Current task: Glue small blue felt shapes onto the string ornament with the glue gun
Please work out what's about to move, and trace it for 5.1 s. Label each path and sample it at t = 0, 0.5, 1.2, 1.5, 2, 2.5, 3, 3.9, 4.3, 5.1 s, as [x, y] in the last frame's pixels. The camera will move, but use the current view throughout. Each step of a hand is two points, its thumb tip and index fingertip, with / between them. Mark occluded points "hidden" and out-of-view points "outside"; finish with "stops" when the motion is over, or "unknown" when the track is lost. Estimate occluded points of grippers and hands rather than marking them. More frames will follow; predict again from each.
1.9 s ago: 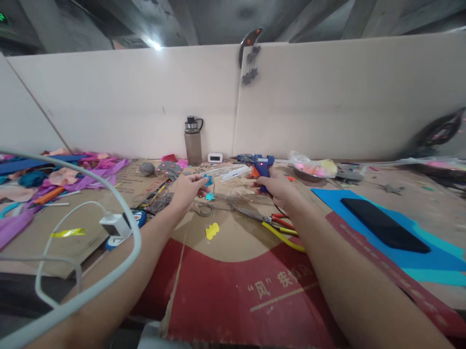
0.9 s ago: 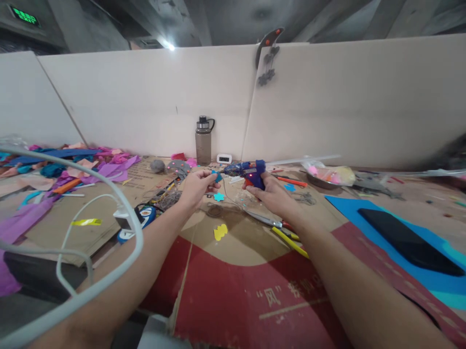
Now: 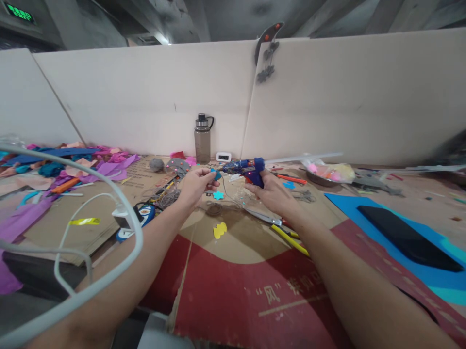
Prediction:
blue hot glue gun: [252, 169] [252, 168] [254, 168] [256, 167] [262, 179] [275, 189] stops
string ornament with blue felt shapes: [217, 176] [217, 176] [217, 176] [218, 175] [223, 178] [232, 182] [234, 185] [235, 188] stops
left hand: [219, 172]/[215, 175] [219, 172]/[214, 174] [219, 172]/[214, 175] [219, 173]/[214, 175] [226, 175]/[221, 179] [233, 180]/[229, 183] [237, 183]/[232, 185] [239, 184]/[233, 188] [239, 184]/[232, 187] [241, 188]/[236, 187]
right hand: [246, 184]/[246, 179] [246, 183]/[244, 177] [247, 183]/[244, 174] [249, 182]/[248, 175] [259, 189]/[260, 190] [239, 183]/[243, 177] [240, 183]/[240, 185] [240, 182]/[238, 185] [240, 185]/[239, 188] [241, 187]/[241, 189]

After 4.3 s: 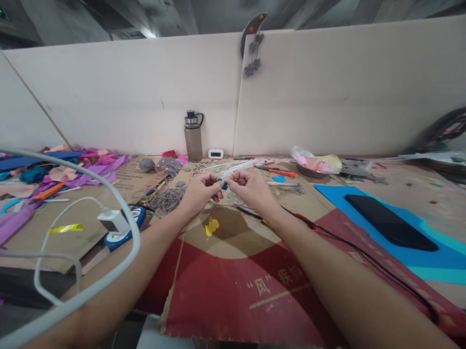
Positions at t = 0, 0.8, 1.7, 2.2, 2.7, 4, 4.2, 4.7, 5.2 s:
blue hot glue gun: [260, 184] [260, 184] [260, 184] [260, 184] [260, 184] [260, 184] [260, 184] [260, 172] [234, 152]
string ornament with blue felt shapes: [224, 185] [226, 188] [226, 188] [227, 187] [228, 187] [192, 159] [199, 161] [209, 166] [203, 166]
left hand: [227, 181]/[222, 185] [230, 185]/[226, 184] [228, 184]/[226, 186] [229, 184]/[226, 185] [230, 186]/[229, 185] [188, 154]/[188, 156] [195, 156]/[195, 158] [205, 162]/[204, 164] [201, 161]/[199, 164]

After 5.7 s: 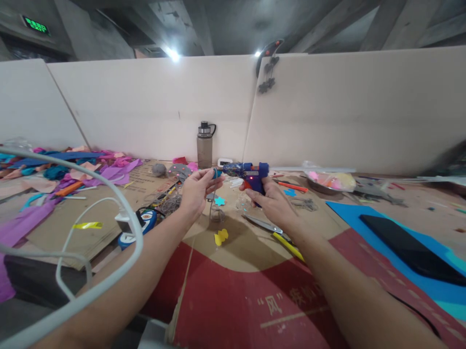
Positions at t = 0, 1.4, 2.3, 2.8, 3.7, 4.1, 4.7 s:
blue hot glue gun: [253, 173] [253, 173] [263, 182] [270, 192] [289, 209] stops
string ornament with blue felt shapes: [217, 174] [217, 174] [222, 177] [225, 181] [231, 187] [235, 186] [237, 188]
left hand: [215, 171]/[214, 172] [216, 170]/[213, 172] [221, 174]/[220, 175] [224, 177]/[222, 179] [227, 184]/[230, 184] [234, 185]/[231, 186] [238, 186]/[236, 185]
right hand: [246, 189]/[242, 182] [246, 186]/[245, 183] [259, 193]/[263, 191] [265, 196]/[273, 199] [232, 197]/[241, 185] [243, 187]/[244, 188] [244, 184]/[242, 190]

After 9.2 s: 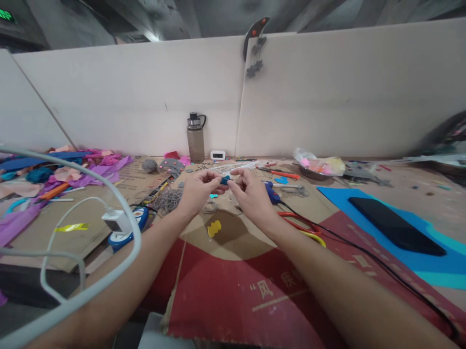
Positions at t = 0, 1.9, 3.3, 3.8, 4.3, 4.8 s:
blue hot glue gun: [272, 193] [260, 186] [249, 156] [242, 163] stops
string ornament with blue felt shapes: [225, 180] [209, 167] stops
left hand: [226, 177]/[221, 180] [208, 165]/[204, 167] stops
right hand: [231, 181]/[230, 176] [263, 192]/[266, 195] [245, 174]/[247, 163] [239, 180]/[235, 168] stops

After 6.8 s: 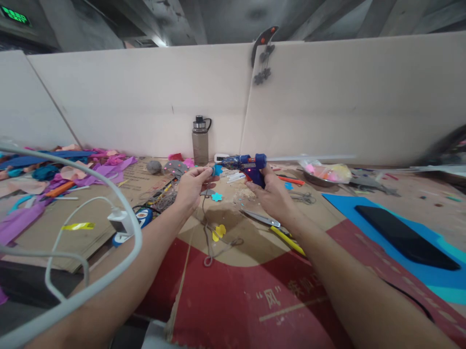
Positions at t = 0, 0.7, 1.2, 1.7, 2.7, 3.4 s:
blue hot glue gun: [252, 166] [256, 162] [261, 184] [272, 195] hidden hidden
string ornament with blue felt shapes: [218, 171] [219, 172] [223, 173] [227, 181] [234, 183] [235, 184]
left hand: [214, 168]/[211, 171] [216, 170]/[214, 172] [218, 172]/[217, 173] [225, 178]/[227, 178] [235, 179]/[230, 182] [235, 179]/[232, 182]
right hand: [247, 180]/[243, 164] [250, 178]/[251, 165] [260, 191]/[265, 191] [231, 186]/[239, 181] [240, 179]/[242, 185] [242, 180]/[246, 179]

